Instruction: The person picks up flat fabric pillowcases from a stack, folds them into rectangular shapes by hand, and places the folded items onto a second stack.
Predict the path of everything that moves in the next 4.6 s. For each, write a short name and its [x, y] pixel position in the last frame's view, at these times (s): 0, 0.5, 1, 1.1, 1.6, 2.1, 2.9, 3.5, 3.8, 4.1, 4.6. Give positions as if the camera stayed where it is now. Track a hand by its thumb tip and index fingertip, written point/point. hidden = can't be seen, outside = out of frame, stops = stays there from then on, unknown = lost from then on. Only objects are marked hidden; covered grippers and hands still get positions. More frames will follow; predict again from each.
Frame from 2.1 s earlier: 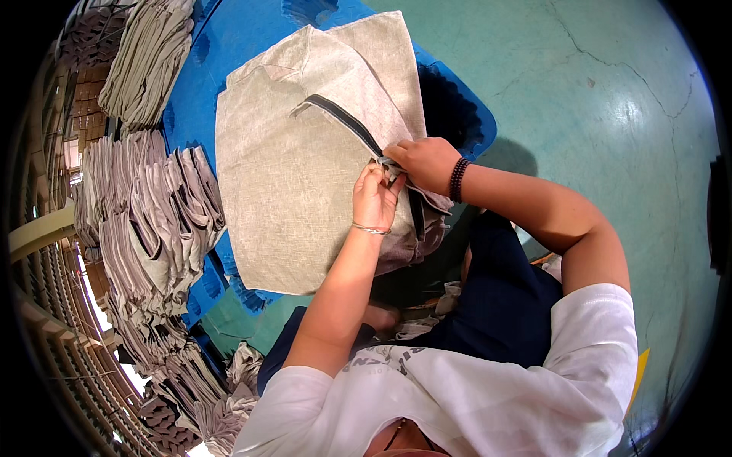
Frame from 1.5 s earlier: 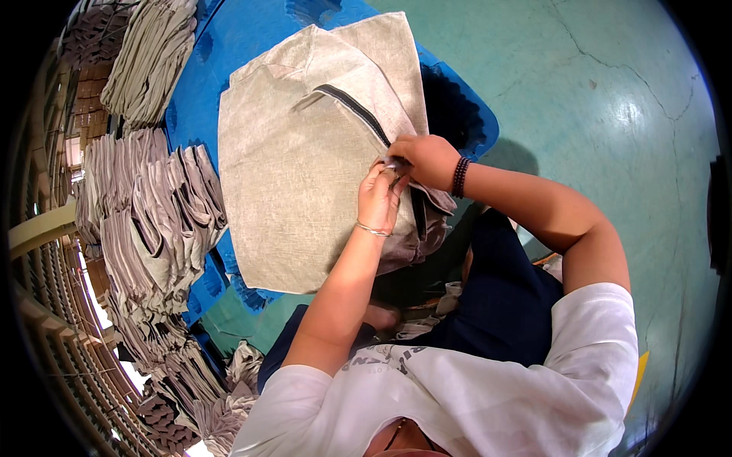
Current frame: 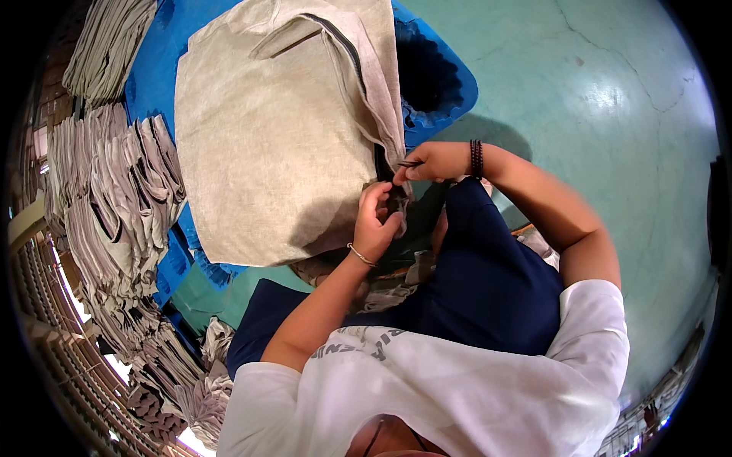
beige fabric pillowcase with black zipper: [286, 131] [285, 133] [286, 140] [286, 142] [288, 142] [289, 142] [289, 142] [289, 147] [289, 136] [289, 125] [294, 113]
small metal thread snips: [409, 165] [397, 142] [412, 151] [414, 151] [422, 164] [434, 201] [423, 206] [449, 154] [397, 164] [415, 130] [436, 90]
left hand: [401, 214]/[386, 186] [390, 203]/[376, 180] [405, 215]/[404, 210] [412, 223]/[413, 219] [410, 208]/[415, 210] [408, 212]/[411, 215] [417, 212]/[417, 216] [382, 270]/[385, 262] [393, 233]/[397, 222] [379, 209]/[367, 175] [373, 175]/[372, 168]
right hand: [407, 176]/[398, 180] [393, 155]/[381, 163] [409, 166]/[393, 170] [410, 167]/[394, 171] [413, 178]/[399, 174] [444, 211]/[435, 196] [432, 216]/[428, 202] [446, 173]/[439, 168] [407, 157]/[386, 157] [368, 57]/[351, 40] [437, 93]/[424, 87]

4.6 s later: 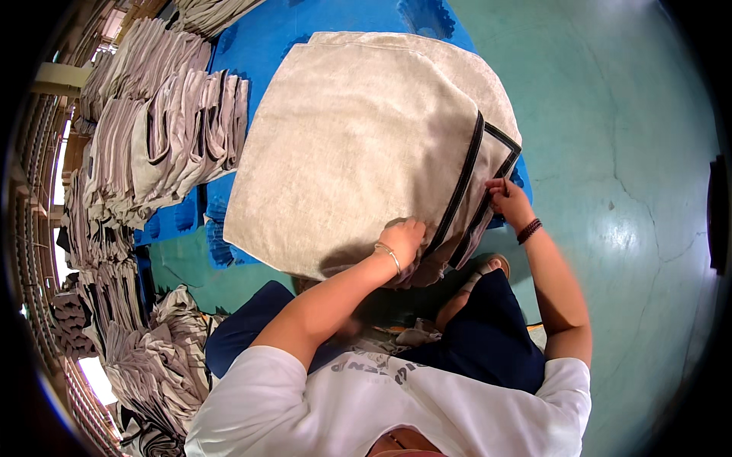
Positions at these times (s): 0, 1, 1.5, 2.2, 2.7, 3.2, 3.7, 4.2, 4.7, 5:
beige fabric pillowcase with black zipper: [372, 154] [390, 183] stops
small metal thread snips: [494, 192] [448, 160] [425, 240] hidden hidden [418, 192] [404, 164] [401, 163] [409, 168] [427, 163]
left hand: [415, 238]/[416, 232] [413, 323]/[424, 320] [394, 166]/[365, 146] [378, 169]/[375, 169] [340, 168]/[345, 175] [359, 167]/[364, 169] [374, 160]/[377, 164] [374, 161]/[378, 164] [389, 178]/[398, 176] [400, 192]/[400, 197]
right hand: [494, 195]/[486, 186] [451, 167]/[443, 155] [436, 233]/[422, 221] [425, 251]/[421, 244] [426, 251]/[420, 243] [428, 193]/[414, 177] [417, 164]/[413, 156] [412, 167]/[409, 159] [394, 177]/[395, 181] [414, 174]/[414, 175]

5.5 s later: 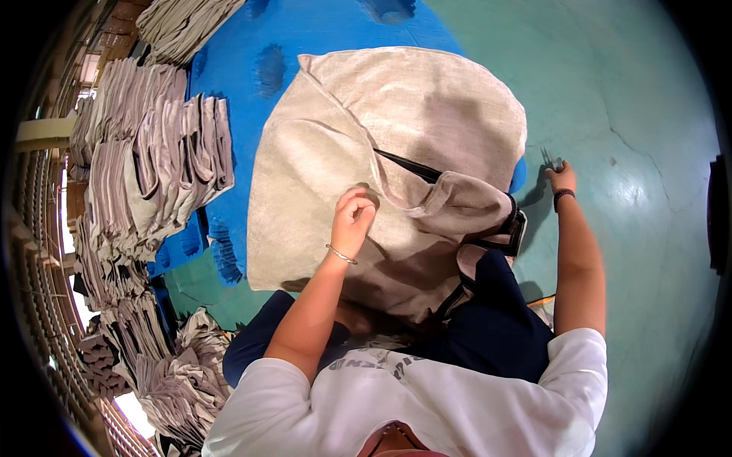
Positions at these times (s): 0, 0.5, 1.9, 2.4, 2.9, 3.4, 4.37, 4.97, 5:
beige fabric pillowcase with black zipper: [387, 177] [394, 174] [375, 196] [382, 178] [369, 166] [376, 151] [386, 148] [378, 153] [377, 153]
small metal thread snips: [550, 162] [542, 118] [489, 153] [516, 173] [467, 84] [525, 98] hidden [483, 221] [483, 218]
left hand: [373, 211]/[370, 206] [398, 219]/[393, 197] [322, 196]/[342, 184] [346, 195]/[316, 171] [308, 145]/[300, 140] [317, 164]/[313, 147] [386, 163]/[397, 153] [451, 251]/[438, 211] [446, 239]/[434, 208]
right hand: [550, 163]/[559, 162] [528, 115]/[520, 105] [485, 152]/[479, 125] [507, 181]/[492, 165] [455, 91]/[452, 77] [505, 97]/[497, 92] [494, 223]/[491, 216] [469, 225]/[456, 222] [465, 221]/[452, 217]

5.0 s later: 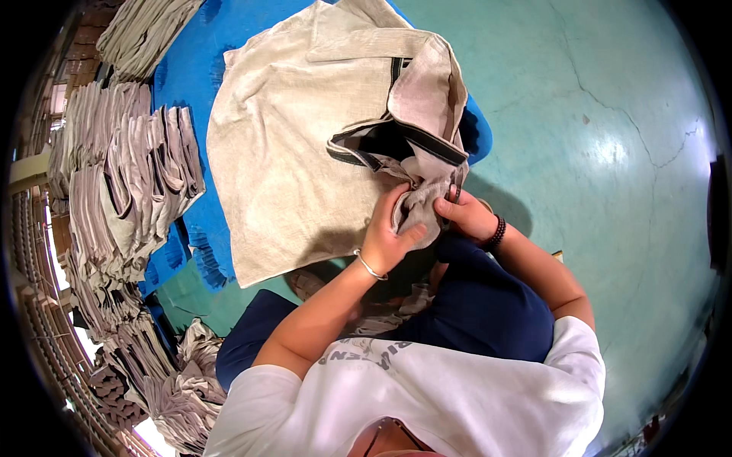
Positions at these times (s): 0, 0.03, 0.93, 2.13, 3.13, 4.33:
beige fabric pillowcase with black zipper: [337, 137] [336, 137] [339, 127] [337, 157] [330, 158] [316, 138]
small metal thread snips: [453, 192] [452, 189] [474, 189] [451, 239] hidden hidden
left hand: [423, 227]/[405, 187] [416, 215]/[401, 185] [251, 183]/[258, 168] [396, 221]/[406, 198] [444, 248]/[434, 200] [258, 240]/[257, 232]
right hand: [439, 198]/[425, 196] [434, 194]/[420, 191] [467, 190]/[468, 177] [447, 249]/[436, 246] [436, 204]/[432, 190] [515, 27]/[495, 21]

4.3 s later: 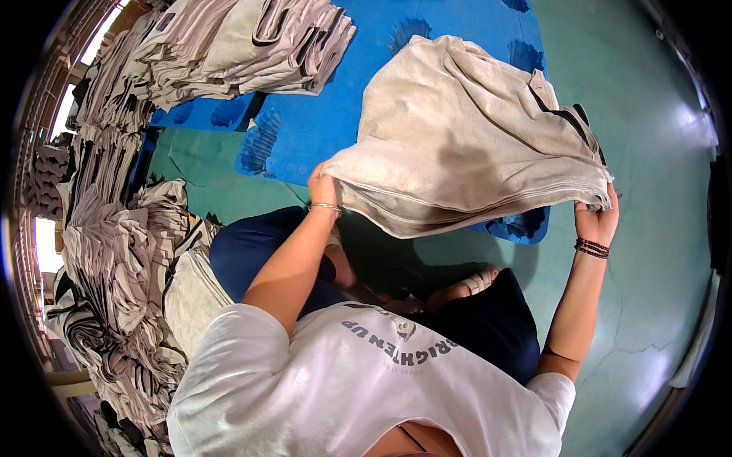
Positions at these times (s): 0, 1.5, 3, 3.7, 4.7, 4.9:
small metal thread snips: hidden hidden [567, 245] [593, 100] [577, 218] [579, 250]
left hand: [333, 166]/[335, 160] [372, 167]/[363, 132] [354, 146]/[353, 118] [352, 169]/[341, 161] [329, 191]/[314, 177] [322, 186]/[312, 174]
right hand: [608, 184]/[601, 173] [586, 212]/[580, 198] [555, 241]/[556, 242] [613, 71]/[609, 72] [587, 193]/[587, 192] [568, 247]/[567, 244]

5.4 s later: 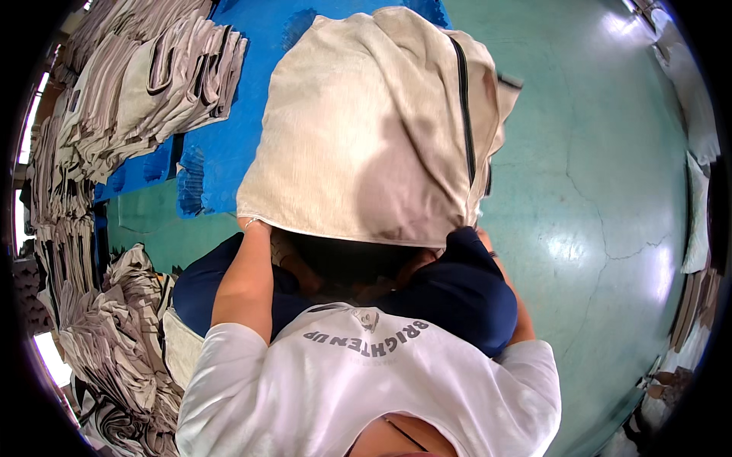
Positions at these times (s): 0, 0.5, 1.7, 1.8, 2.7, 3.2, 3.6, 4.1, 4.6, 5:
beige fabric pillowcase with black zipper: [375, 131] [365, 130] [361, 131] [367, 133] outside outside outside [341, 93] [341, 146] [338, 155]
small metal thread snips: hidden hidden hidden hidden hidden hidden hidden [519, 147] [504, 193] [492, 220]
left hand: [247, 194]/[249, 187] [234, 200]/[233, 199] [235, 195]/[237, 189] [237, 191]/[234, 184] unknown
right hand: [460, 232]/[462, 227] [439, 217]/[441, 213] [446, 234]/[455, 224] [460, 229]/[474, 218] unknown

